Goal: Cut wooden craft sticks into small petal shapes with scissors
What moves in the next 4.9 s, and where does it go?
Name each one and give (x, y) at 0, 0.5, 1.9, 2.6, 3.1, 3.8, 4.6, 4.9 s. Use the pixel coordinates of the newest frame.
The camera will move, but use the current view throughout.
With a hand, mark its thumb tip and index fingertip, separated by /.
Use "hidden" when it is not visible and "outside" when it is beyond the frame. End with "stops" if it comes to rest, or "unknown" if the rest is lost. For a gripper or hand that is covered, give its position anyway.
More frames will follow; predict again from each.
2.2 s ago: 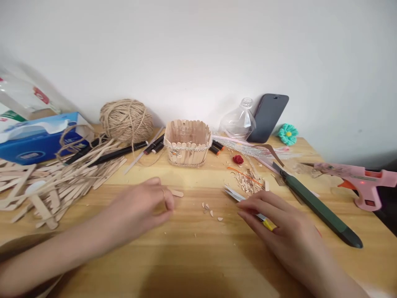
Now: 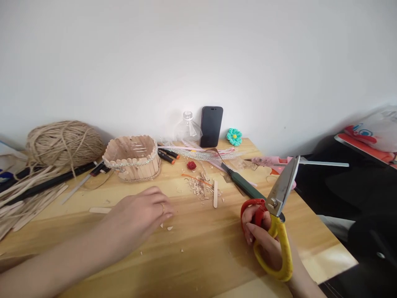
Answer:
red and yellow handled scissors: (273, 216) (270, 222) (270, 219) (269, 218) (269, 222) (273, 225) (273, 229) (274, 229)
thin orange strip: (197, 179) (197, 179) (225, 190) (227, 170) (216, 183) stops
right hand: (243, 220)/(246, 228) (243, 223)/(247, 227) (242, 218)/(249, 233) (243, 219)/(247, 231) (242, 222)/(247, 234) (242, 224)/(247, 237) (241, 228)/(245, 239) unknown

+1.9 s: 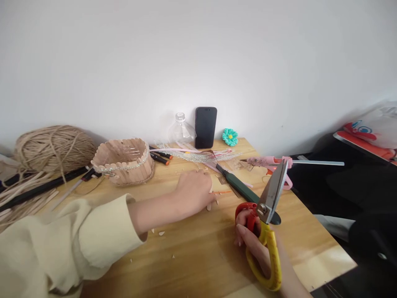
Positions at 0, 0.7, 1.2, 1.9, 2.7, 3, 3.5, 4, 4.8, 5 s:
red and yellow handled scissors: (264, 222) (264, 221) (264, 224) (268, 227) (269, 231) (269, 230) (270, 230) (270, 229) (234, 207) (242, 199)
short wooden craft stick: (210, 204) hidden hidden hidden hidden hidden hidden (197, 177) (177, 192) (176, 201)
thin orange strip: (220, 192) (220, 171) (209, 185) stops
small wooden petal piece: hidden hidden hidden hidden hidden hidden hidden hidden (198, 202) (201, 213)
left hand: (217, 194)/(207, 194) (208, 174)/(206, 179) (200, 167)/(198, 168) (192, 170)/(196, 169) (193, 177)/(192, 179) (196, 184)/(197, 189) (196, 183)/(199, 190) (198, 184)/(199, 187) (199, 205)/(196, 199) (198, 215)/(194, 213)
right hand: (235, 222)/(242, 236) (236, 222)/(240, 234) (235, 226)/(240, 238) (236, 228)/(240, 241) (235, 231)/(240, 242) unknown

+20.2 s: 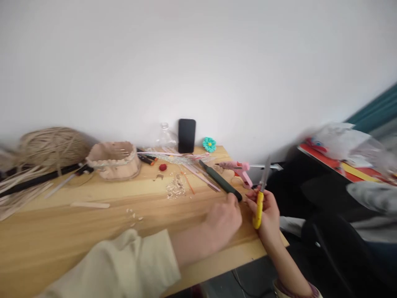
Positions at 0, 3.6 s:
red and yellow handled scissors: (261, 194) (175, 208)
left hand: (229, 212)/(235, 210) (96, 221)/(96, 226)
right hand: (246, 195)/(253, 190) (178, 213)/(178, 207)

